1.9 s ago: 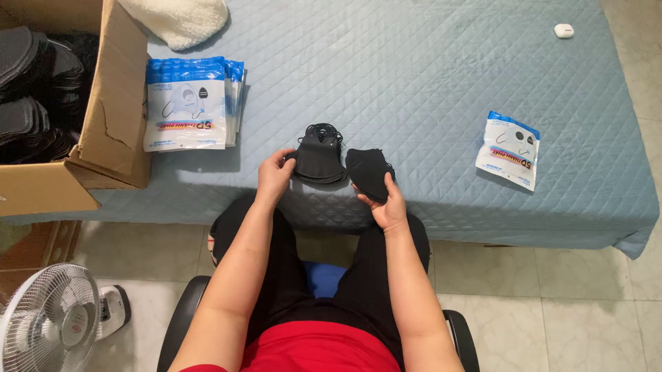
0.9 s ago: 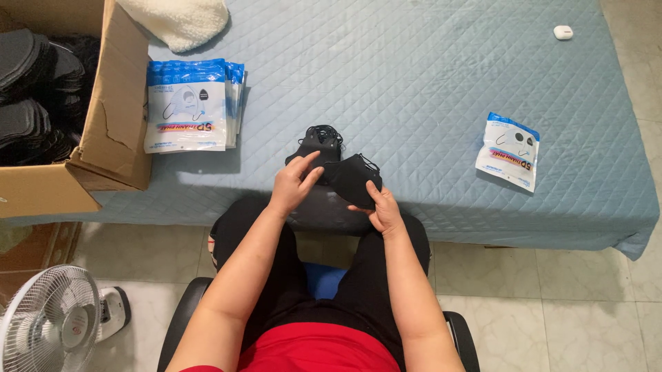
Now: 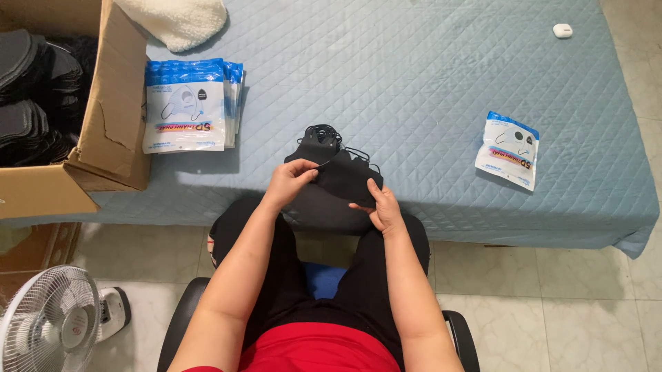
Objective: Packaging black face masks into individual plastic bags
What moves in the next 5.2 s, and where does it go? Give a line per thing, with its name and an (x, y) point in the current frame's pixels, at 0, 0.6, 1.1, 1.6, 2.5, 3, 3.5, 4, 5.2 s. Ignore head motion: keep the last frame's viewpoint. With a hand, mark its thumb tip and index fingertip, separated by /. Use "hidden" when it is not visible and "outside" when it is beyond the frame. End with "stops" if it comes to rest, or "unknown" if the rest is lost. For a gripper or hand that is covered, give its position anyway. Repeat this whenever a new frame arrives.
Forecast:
small bunch of black face masks: (354, 181) (371, 174) (365, 175) (357, 179) (351, 184) (365, 181) (367, 174) (363, 177) (336, 176)
left hand: (315, 173)/(319, 167) (294, 162)/(295, 152) (286, 163)/(291, 154) (299, 159)/(303, 149) (323, 181)/(322, 174) (303, 162)/(303, 154) (289, 161)/(290, 150) (290, 161)/(289, 151) (314, 173)/(318, 164)
right hand: (368, 178)/(361, 181) (388, 169)/(377, 171) (381, 172)/(369, 172) (369, 179)/(362, 178) (360, 182)/(356, 179) (373, 177)/(366, 176) (381, 174)/(375, 173) (382, 174)/(371, 173) (369, 178)/(356, 170)

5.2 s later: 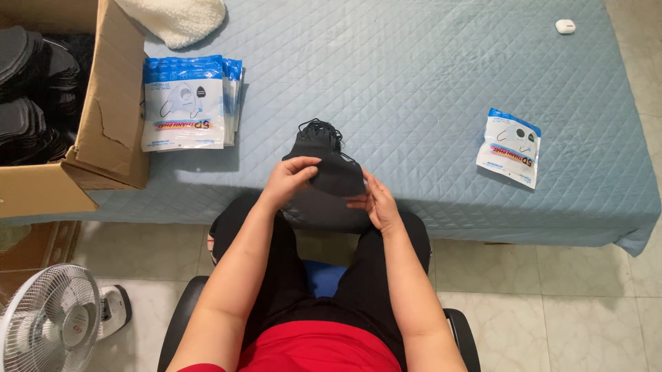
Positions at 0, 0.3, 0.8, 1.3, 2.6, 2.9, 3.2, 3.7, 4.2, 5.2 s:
stack of black face masks: (317, 143) (317, 143) (309, 152) (292, 167) (278, 176) (246, 184) (208, 205) (219, 173) (184, 187) (160, 122)
small bunch of black face masks: (336, 174) (319, 149) hidden hidden hidden hidden hidden hidden hidden hidden
left hand: (314, 170)/(319, 162) (293, 152)/(294, 141) (305, 155)/(289, 145) (309, 171)/(294, 159) (300, 156)/(298, 162) (310, 168)/(314, 159) (310, 170)/(319, 158) (306, 175)/(310, 163) (307, 190)/(313, 171) (295, 139)/(280, 134)
right hand: (369, 176)/(357, 167) (375, 173)/(364, 166) (351, 168)/(354, 158) (322, 180)/(337, 171) (333, 161)/(336, 167) (331, 169)/(336, 172) (315, 182)/(317, 182) (332, 165)/(335, 170) (305, 181)/(302, 179) (214, 142)/(207, 134)

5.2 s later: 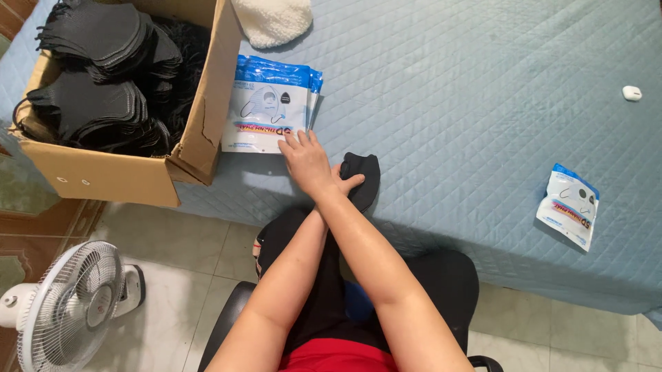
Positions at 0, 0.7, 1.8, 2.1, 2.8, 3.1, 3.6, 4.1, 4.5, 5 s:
stack of black face masks: (361, 180) (374, 192) (372, 211) (370, 211) (374, 206) hidden hidden hidden hidden hidden
blue and white plastic mask bag: (268, 106) (414, 141) (418, 181) (415, 182) (415, 189) (398, 183) (399, 179) (404, 183) (405, 186) (500, 175)
left hand: (374, 168)/(352, 157) (368, 189)/(365, 168) (375, 202)/(372, 174) (370, 189)/(366, 181) (382, 209)/(382, 197) (383, 200)/(381, 195) (364, 192)/(364, 194) (374, 185)/(366, 181) (387, 203)/(380, 191) (382, 196)/(377, 186)
right hand: (285, 153)/(280, 144) (432, 171)/(431, 172) (390, 207)/(393, 212) (390, 201)/(392, 208) (391, 202)/(393, 211) (369, 210)/(372, 215) (386, 212)/(390, 212) (393, 216)/(396, 213) (404, 201)/(400, 201) (502, 187)/(492, 190)

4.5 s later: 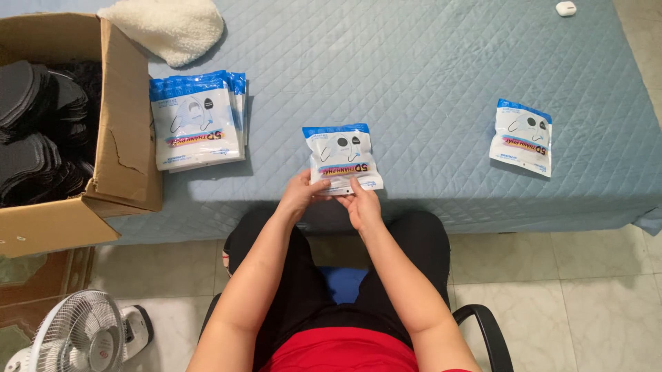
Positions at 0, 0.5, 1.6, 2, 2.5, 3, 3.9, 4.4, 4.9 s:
blue and white plastic mask bag: (342, 159) (440, 125) (452, 121) (453, 124) (468, 127) stops
thick bunch of black face masks: hidden hidden hidden hidden hidden outside outside (170, 61) (380, 161)
left hand: (331, 180)/(326, 171) (324, 175)/(322, 167) (322, 175)/(320, 166) (321, 176)/(320, 168) (313, 177)/(312, 166) (257, 153)/(261, 140) (33, 109)/(12, 100) (168, 91)/(156, 48) (358, 176)/(374, 157)
right hand: (353, 174)/(352, 175) (449, 135)/(443, 140) (445, 129)/(494, 118) (422, 147)/(443, 122) (405, 148)/(436, 121) (342, 174)/(358, 148) (345, 170)/(361, 145) (347, 174)/(360, 148) (413, 162)/(366, 177)

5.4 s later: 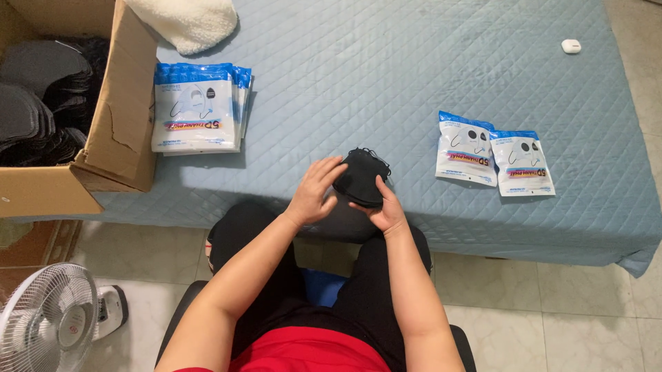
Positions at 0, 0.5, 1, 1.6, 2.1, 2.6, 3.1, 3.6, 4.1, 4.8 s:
thick bunch of black face masks: (361, 178) (354, 180) (355, 179) (354, 178) (377, 170) (366, 175) (362, 178) (360, 178) (374, 173) (375, 171)
left hand: (335, 194)/(348, 165) (337, 181)/(332, 166) (336, 182)/(328, 171) (334, 186)/(333, 175) (304, 165)/(301, 154) (307, 170)/(303, 158) (330, 175)/(322, 159) (333, 180)/(329, 171) (307, 161)/(306, 155) (299, 170)/(296, 163)
right hand: (378, 176)/(361, 178) (365, 180)/(356, 182) (363, 181)/(356, 181) (369, 178)/(359, 180) (392, 176)/(387, 175) (377, 180)/(377, 181) (370, 182)/(371, 180) (366, 183)/(367, 180) (373, 181)/(377, 176) (383, 179)/(387, 178)

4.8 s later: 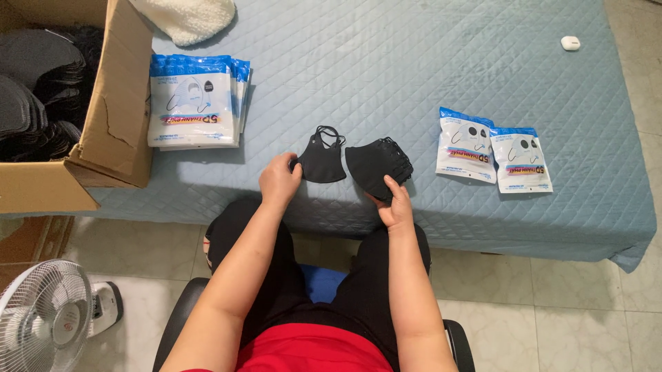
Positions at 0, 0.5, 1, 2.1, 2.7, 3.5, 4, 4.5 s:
thick bunch of black face masks: (376, 167) (355, 173) (357, 173) (355, 174) (378, 166) (375, 168) (369, 170) (360, 175)
left hand: (298, 166)/(295, 158) (318, 188)/(310, 144) (317, 185)/(310, 143) (325, 172)/(323, 166) (299, 162)/(300, 153) (299, 166)/(298, 157) (298, 161)/(296, 149) (328, 175)/(323, 157)
right hand: (384, 174)/(388, 174) (358, 180)/(357, 175) (362, 179)/(362, 172) (360, 182)/(361, 172) (385, 172)/(386, 171) (386, 175)/(385, 171) (377, 177)/(379, 171) (363, 183)/(366, 172)

